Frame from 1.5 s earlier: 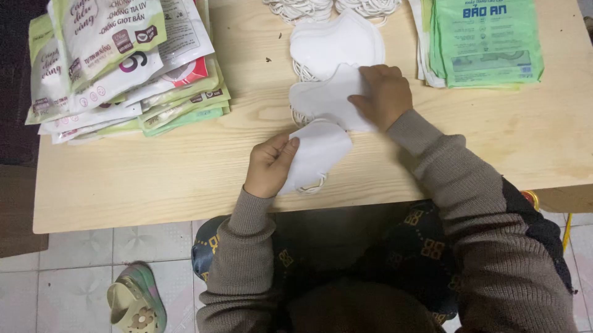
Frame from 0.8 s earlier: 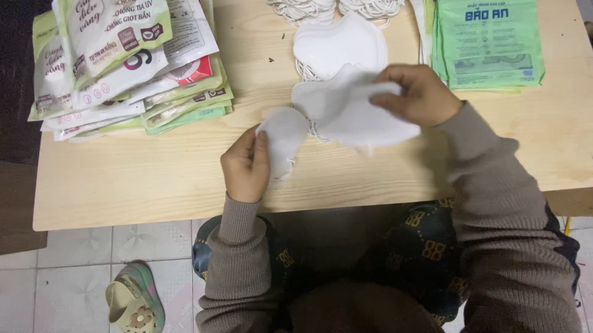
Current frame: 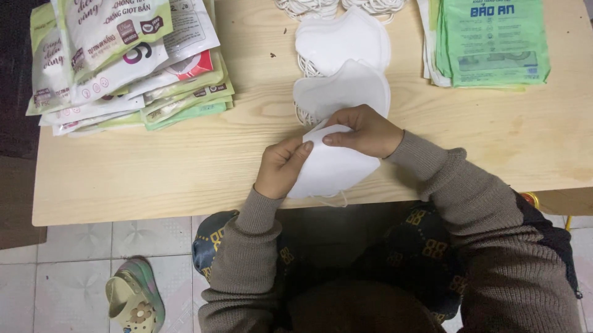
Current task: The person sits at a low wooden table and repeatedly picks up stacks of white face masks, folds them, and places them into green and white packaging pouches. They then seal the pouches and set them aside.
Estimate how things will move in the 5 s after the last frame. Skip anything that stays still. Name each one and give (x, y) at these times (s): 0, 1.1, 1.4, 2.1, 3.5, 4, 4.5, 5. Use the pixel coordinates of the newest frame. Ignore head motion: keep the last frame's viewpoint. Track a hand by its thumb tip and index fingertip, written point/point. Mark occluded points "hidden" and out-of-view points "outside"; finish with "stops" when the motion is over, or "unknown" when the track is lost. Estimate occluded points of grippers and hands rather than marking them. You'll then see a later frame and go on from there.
stack of white face masks: (313, 153) (287, 132) (306, 148) (320, 152) (295, 135) (310, 154) (314, 147) (313, 149)
white folded face mask: (341, 91) (367, 96) (347, 161) hidden hidden hidden hidden hidden
white folded face mask: hidden hidden (339, 88) (339, 88) (369, 98) (332, 159) hidden hidden
left hand: (307, 143)/(315, 138) (269, 131)/(271, 118) (294, 140)/(300, 133) (300, 138)/(305, 129) (277, 133)/(280, 120) (295, 141)/(300, 135) (293, 134)/(296, 125) (291, 138)/(296, 129)
right hand: (325, 139)/(323, 135) (383, 81)/(390, 74) (345, 134)/(342, 123) (342, 108)/(340, 100) (396, 62)/(392, 65) (329, 122)/(325, 119) (358, 89)/(358, 78) (353, 102)/(370, 61)

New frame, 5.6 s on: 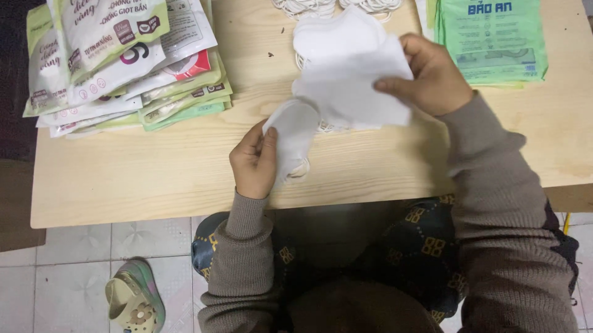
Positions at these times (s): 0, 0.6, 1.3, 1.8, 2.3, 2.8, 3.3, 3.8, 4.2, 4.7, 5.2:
stack of white face masks: (293, 137) (306, 158) (315, 160) (314, 155) (314, 153) (312, 150) (306, 149) (317, 157) (313, 152) stops
white folded face mask: (357, 85) (327, 159) (325, 162) hidden hidden hidden hidden hidden hidden hidden hidden
white folded face mask: hidden (340, 91) (340, 91) (340, 91) (338, 93) (344, 81) (331, 160) (321, 159) hidden hidden hidden
white folded face mask: hidden hidden hidden hidden hidden hidden (336, 88) (336, 88) (336, 88) (334, 93) (345, 79)
left hand: (272, 132)/(273, 120) (298, 143)/(303, 137) (301, 142)/(305, 137) (296, 140)/(302, 135) (293, 139)/(299, 131) (290, 136)/(294, 125) (297, 134)/(300, 124) (302, 137)/(304, 128) (293, 137)/(295, 122) stops
right hand: (375, 87)/(383, 64) (323, 153)/(321, 131) (326, 135)/(324, 133) (354, 96)/(366, 69) (357, 83)/(366, 78) (387, 46)/(394, 48) (334, 126)/(332, 119) (326, 123)/(327, 119) (354, 100)/(371, 71) (360, 96)/(366, 77) (370, 64)/(382, 60)

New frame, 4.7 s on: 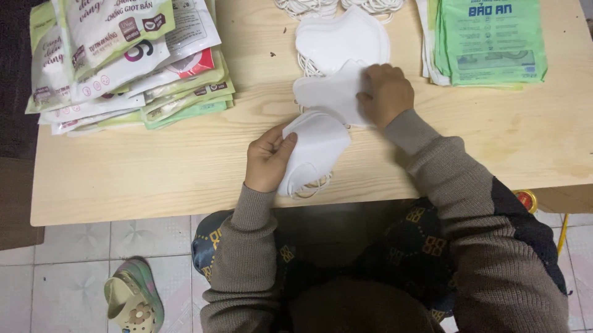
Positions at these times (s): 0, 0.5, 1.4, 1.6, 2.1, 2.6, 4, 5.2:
white folded face mask: (337, 93) (349, 79) (323, 155) hidden hidden hidden hidden hidden
white folded face mask: hidden hidden hidden hidden hidden hidden (338, 92) (327, 151)
right hand: (362, 96)/(368, 77) (372, 64)/(384, 61) (320, 133)/(324, 129) (344, 92)/(349, 88) (359, 94)/(368, 64) (371, 63)/(376, 61) (362, 95)/(372, 70) (334, 125)/(331, 116)

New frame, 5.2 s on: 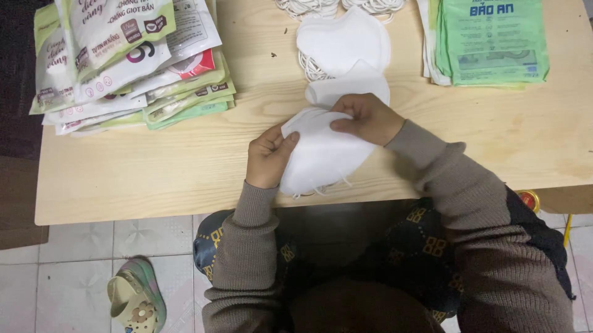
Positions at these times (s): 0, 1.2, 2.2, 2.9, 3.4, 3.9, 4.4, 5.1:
stack of white face masks: (317, 148) (318, 151) (321, 150) (330, 143) (322, 145) stops
white folded face mask: (350, 85) (348, 95) (325, 151) hidden hidden hidden hidden hidden
left hand: (299, 133)/(297, 121) (299, 139)/(300, 122) (305, 137)/(304, 121) (314, 140)/(312, 128) (302, 136)/(304, 125) stops
right hand: (333, 125)/(331, 117) (370, 89)/(383, 88) (332, 148)/(323, 103) (330, 139)/(330, 120) (365, 83)/(384, 49) (363, 89)/(380, 53) (363, 88)/(375, 60) (365, 88)/(379, 55)

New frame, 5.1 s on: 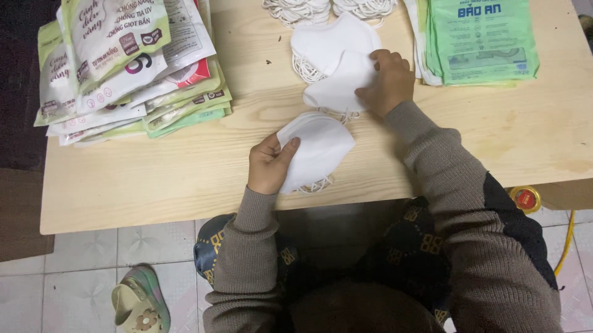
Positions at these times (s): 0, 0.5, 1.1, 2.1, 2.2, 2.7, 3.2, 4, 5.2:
stack of white face masks: (316, 150) (312, 146) (315, 149) (320, 143) (319, 140) (306, 150) stops
white folded face mask: (343, 84) (364, 75) (320, 152) hidden hidden hidden hidden hidden hidden
left hand: (297, 141)/(297, 130) (291, 137)/(293, 133) (296, 134)/(297, 125) (311, 146)/(305, 135) (306, 141)/(297, 125) (273, 118)/(282, 107) (273, 123)/(291, 121) (248, 176)/(267, 169) (241, 201)/(263, 192)
right hand: (359, 91)/(371, 59) (382, 45)/(392, 46) (321, 122)/(319, 116) (328, 146)/(321, 119) (331, 139)/(325, 122) (297, 161)/(302, 133) (322, 147)/(307, 133) (317, 148)/(310, 138) (321, 143)/(312, 135)

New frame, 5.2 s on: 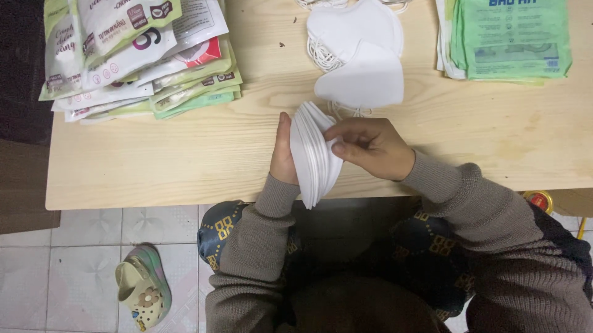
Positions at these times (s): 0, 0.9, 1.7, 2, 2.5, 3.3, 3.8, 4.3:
left hand: (248, 198)/(271, 189) (252, 189)/(275, 181) (255, 184)/(278, 178) (258, 183)/(281, 176) (258, 182)/(281, 176) (258, 183)/(282, 177) (259, 181)/(282, 176) (286, 120)/(315, 118)
right hand: (336, 146)/(327, 136) (330, 155)/(326, 137) (329, 160)/(325, 140) (329, 145)/(319, 121) (331, 142)/(322, 116) (330, 159)/(325, 141) (326, 160)/(318, 140) (330, 153)/(318, 138)

